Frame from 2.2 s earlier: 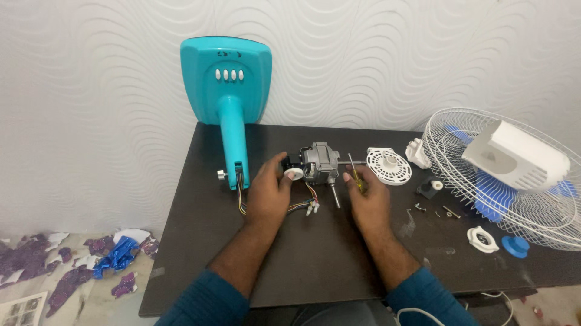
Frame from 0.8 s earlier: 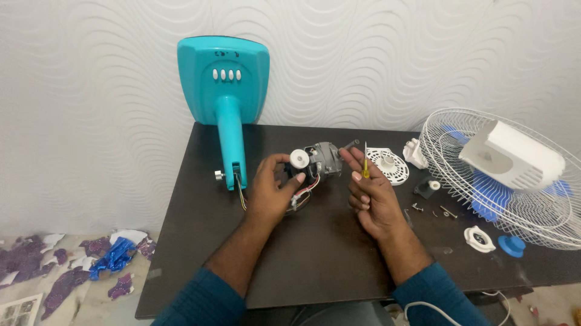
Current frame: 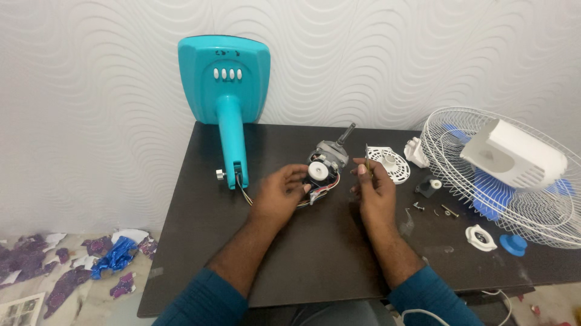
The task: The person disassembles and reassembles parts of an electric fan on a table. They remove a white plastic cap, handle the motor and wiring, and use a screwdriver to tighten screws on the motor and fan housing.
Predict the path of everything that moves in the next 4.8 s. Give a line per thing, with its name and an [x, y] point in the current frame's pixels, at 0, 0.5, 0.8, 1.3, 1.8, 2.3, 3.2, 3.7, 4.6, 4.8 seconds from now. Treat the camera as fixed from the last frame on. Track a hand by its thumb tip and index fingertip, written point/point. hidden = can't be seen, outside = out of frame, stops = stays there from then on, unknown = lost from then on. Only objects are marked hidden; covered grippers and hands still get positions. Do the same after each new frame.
grey fan motor with wires: [327, 161] [333, 159] [334, 157] [335, 159] [353, 143] [361, 138] stops
yellow-handled screwdriver: [367, 163] [365, 172] [348, 185] [313, 194] [335, 164] [346, 157] [283, 197] [342, 172] [332, 177] [335, 176]
teal fan base with neck: [227, 100] [227, 100] [227, 100] [227, 100] [227, 100] [227, 100] [225, 102] [232, 97] [239, 105] [236, 105]
left hand: [310, 188]/[306, 168] [323, 198]/[315, 166] [311, 186]/[311, 175] [301, 179]/[302, 172] [303, 182]/[304, 173] [301, 173]/[302, 162] [261, 160]/[221, 137] [258, 156]/[221, 139] [244, 153]/[228, 142] [241, 153]/[228, 143]
right hand: [360, 168]/[356, 162] [353, 174]/[352, 166] [329, 185]/[339, 159] [315, 199]/[309, 176] [344, 174]/[334, 158] [357, 172]/[345, 152] [288, 202]/[283, 194] [330, 169]/[327, 165] [322, 174]/[319, 168] [325, 172]/[322, 165]

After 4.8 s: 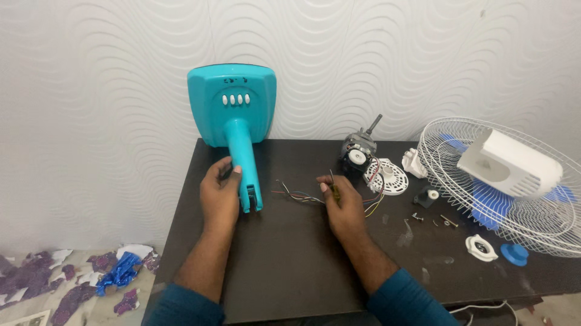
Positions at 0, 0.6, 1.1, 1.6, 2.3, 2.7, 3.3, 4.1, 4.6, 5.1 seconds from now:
grey fan motor with wires: [358, 152] [358, 152] [361, 154] [362, 155] [333, 165] [327, 170] [327, 170] [327, 173] stops
yellow-handled screwdriver: [334, 188] [331, 193] [403, 170] [371, 180] [347, 194] [347, 197] [346, 190] [346, 183] stops
left hand: [241, 169]/[229, 159] [249, 183]/[232, 150] [294, 193]/[296, 168] [299, 199]/[301, 180] [299, 199]/[300, 183] [321, 188]/[312, 176] [315, 184]/[315, 181] [317, 184]/[311, 185] [317, 185]/[316, 190] [317, 188]/[315, 192]
right hand: [324, 185]/[320, 179] [322, 188]/[317, 183] [384, 165]/[390, 162] [356, 180]/[357, 170] [334, 197]/[327, 184] [332, 193]/[326, 191] [328, 193]/[335, 171] [326, 184]/[338, 158] stops

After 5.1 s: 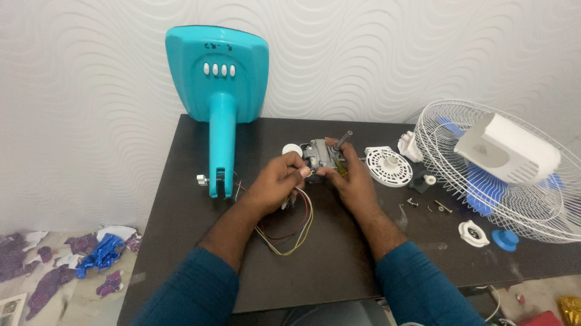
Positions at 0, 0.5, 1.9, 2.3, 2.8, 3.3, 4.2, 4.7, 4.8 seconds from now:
yellow-handled screwdriver: [340, 167] [342, 168] [346, 165] [352, 164] [345, 162] [338, 161] [343, 186] stops
left hand: [308, 170]/[306, 174] [309, 172]/[306, 176] [308, 180]/[307, 177] [311, 177]/[307, 176] [305, 179]/[302, 175] [319, 188]/[317, 180] stops
right hand: [316, 170]/[329, 141] [318, 170]/[332, 142] [322, 166]/[337, 135] [331, 165]/[352, 141] [330, 174]/[331, 153] [337, 171]/[339, 153] [342, 192]/[340, 180] stops

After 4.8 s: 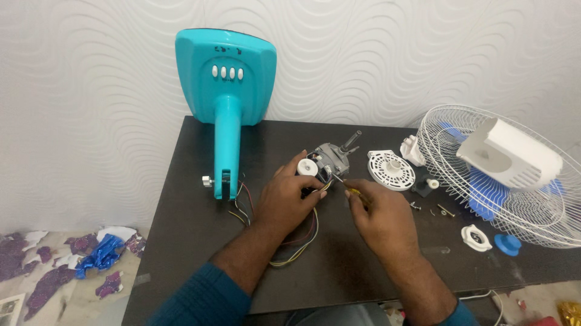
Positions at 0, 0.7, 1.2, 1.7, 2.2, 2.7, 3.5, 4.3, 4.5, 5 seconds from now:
yellow-handled screwdriver: [350, 188] [348, 175] [339, 176] [346, 182] [347, 183] [348, 181] [349, 189] [346, 191] stops
left hand: [323, 195]/[322, 188] [323, 195]/[321, 190] [319, 194]/[319, 187] [316, 195]/[315, 191] [313, 195]/[312, 191] [312, 195]/[311, 191] [324, 191]/[311, 189] [315, 190]/[305, 189] [316, 189]/[305, 189] [317, 186]/[307, 179]
right hand: [348, 194]/[347, 183] [353, 173]/[352, 175] [346, 177]/[345, 174] [357, 178]/[346, 180] [357, 179]/[347, 182] [359, 175]/[349, 177] [347, 196]/[349, 186] [346, 197]/[348, 188] [348, 200]/[349, 192] [349, 203]/[350, 194]

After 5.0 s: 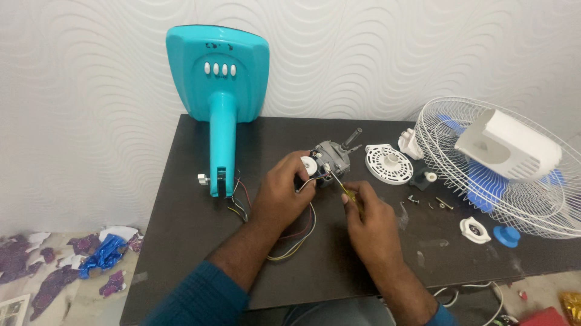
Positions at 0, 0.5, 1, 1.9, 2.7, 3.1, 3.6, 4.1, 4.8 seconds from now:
yellow-handled screwdriver: [345, 189] [345, 188] [344, 190] [342, 184] [335, 176] [331, 171] [325, 170] [327, 169] [331, 170]
left hand: [314, 181]/[303, 174] [322, 182]/[309, 151] [323, 186]/[304, 162] [319, 182]/[311, 157] [317, 178]/[315, 145] [321, 176]/[317, 145] [318, 170]/[316, 144] stops
right hand: [346, 197]/[347, 188] [344, 195]/[346, 185] [345, 198]/[348, 183] [338, 187]/[344, 181] [333, 177]/[334, 177] [332, 170]/[337, 180] [325, 174]/[333, 183] [329, 171]/[338, 178] [333, 168]/[341, 178]

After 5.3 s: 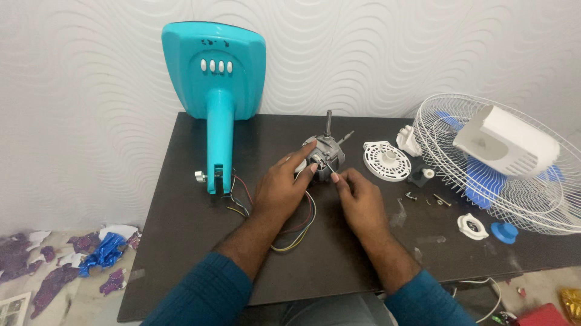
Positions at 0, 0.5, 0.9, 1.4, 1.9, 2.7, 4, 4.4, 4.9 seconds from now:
yellow-handled screwdriver: [332, 172] [331, 171] [329, 170] [329, 171] [329, 171] [343, 179] [345, 178] [346, 178] [337, 182]
left hand: [315, 166]/[313, 140] [315, 168]/[315, 142] [317, 170]/[317, 145] [317, 171]/[319, 145] [318, 170]/[319, 143] [316, 183]/[308, 146] [317, 172]/[319, 191] [306, 161]/[318, 187] [305, 167]/[310, 178]
right hand: [335, 176]/[339, 184] [333, 175]/[339, 181] [333, 176]/[339, 181] [330, 174]/[338, 181] [329, 173]/[331, 184] [337, 177]/[343, 173] [336, 177]/[343, 172] [335, 178]/[341, 166] [324, 184]/[326, 178]

